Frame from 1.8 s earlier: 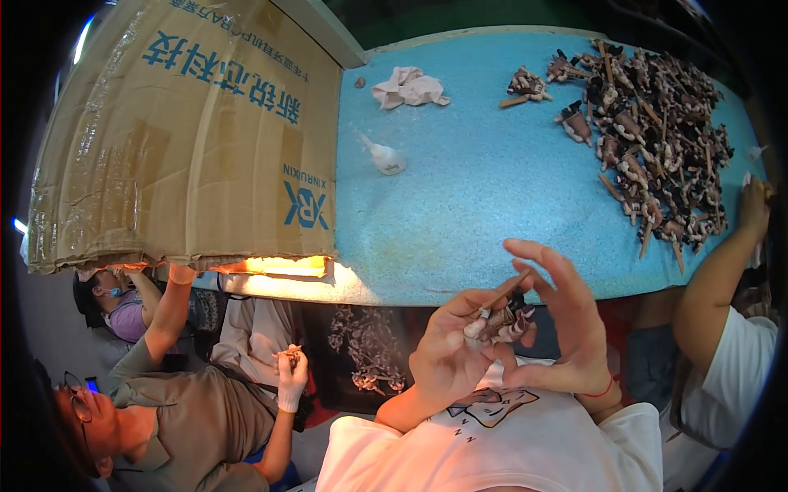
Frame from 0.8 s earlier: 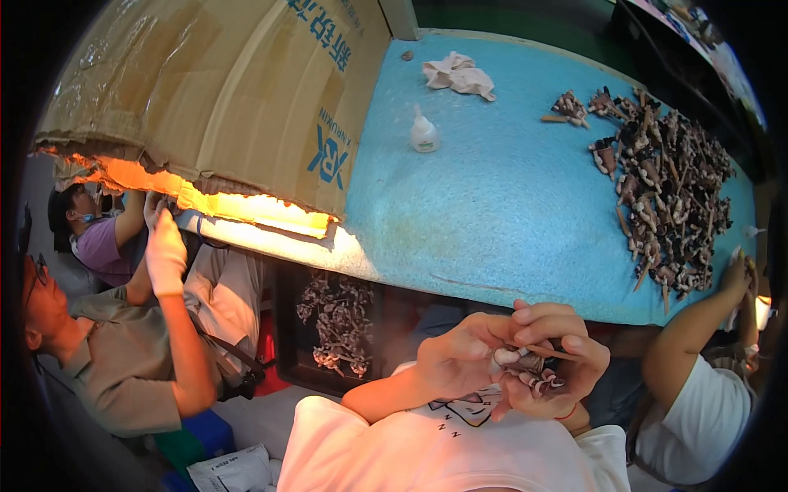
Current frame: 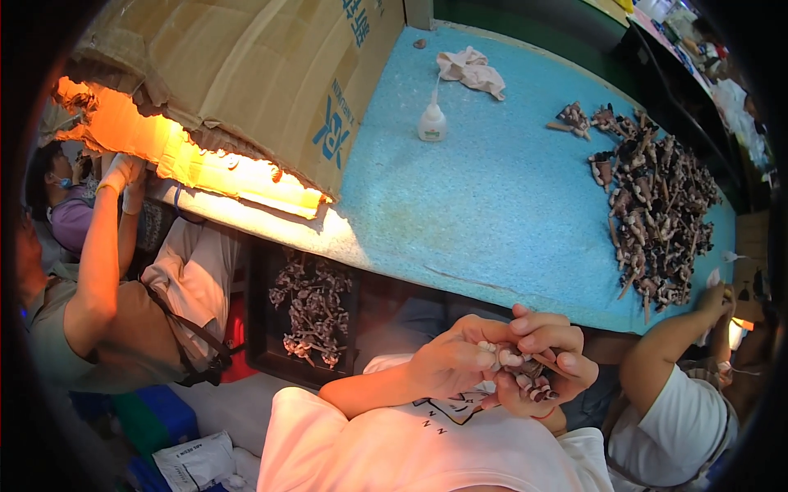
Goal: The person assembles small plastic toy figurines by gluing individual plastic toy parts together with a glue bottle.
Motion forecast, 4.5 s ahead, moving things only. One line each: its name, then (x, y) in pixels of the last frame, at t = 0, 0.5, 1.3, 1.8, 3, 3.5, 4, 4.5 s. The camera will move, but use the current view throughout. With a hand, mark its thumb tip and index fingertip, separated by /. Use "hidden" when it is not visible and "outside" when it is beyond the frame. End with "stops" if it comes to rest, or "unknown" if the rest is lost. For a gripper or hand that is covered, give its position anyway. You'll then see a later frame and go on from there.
plastic toy figurine with brown staff: (518, 368) (515, 372) (515, 351) (510, 342) (482, 381) (482, 376) (495, 402) (489, 435)
left hand: (480, 357)/(523, 354) (489, 370)/(532, 363) (497, 362)/(531, 330) (460, 321)/(522, 319) (470, 398)/(496, 352) (475, 389)/(506, 348) (468, 410)/(521, 391) (458, 435)/(507, 426)
right hand: (489, 373)/(560, 359) (494, 403)/(554, 359) (522, 378)/(539, 296) (518, 385)/(541, 286) (505, 408)/(569, 327) (498, 397)/(497, 341) (478, 418)/(575, 393) (462, 457)/(507, 431)

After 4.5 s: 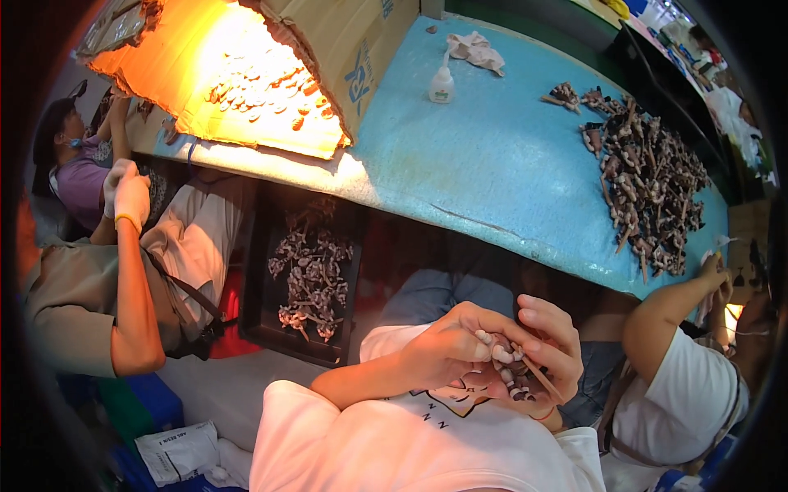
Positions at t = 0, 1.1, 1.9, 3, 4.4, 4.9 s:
plastic toy figurine with brown staff: (506, 359) (516, 301) (518, 293) (516, 272) (517, 264) (511, 265)
left hand: (474, 357)/(522, 358) (508, 302)/(544, 302) (505, 288)/(542, 294) (483, 254)/(511, 264) (471, 256)/(518, 251) (470, 254)/(518, 256)
right hand: (478, 389)/(527, 346) (508, 315)/(524, 299) (502, 313)/(523, 278) (488, 287)/(515, 238) (515, 295)/(513, 236) (505, 291)/(512, 236)

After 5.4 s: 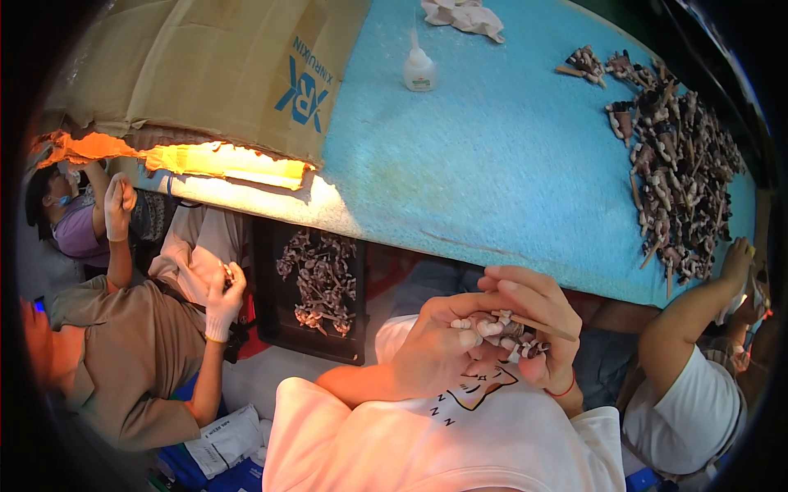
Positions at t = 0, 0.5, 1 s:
plastic toy figurine with brown staff: (505, 333) (482, 329) (482, 331)
left hand: (472, 335)/(516, 302) (466, 351)/(506, 302) (451, 327)/(503, 311)
right hand: (507, 381)/(499, 292) (529, 384)/(545, 245) (521, 390)/(536, 254)

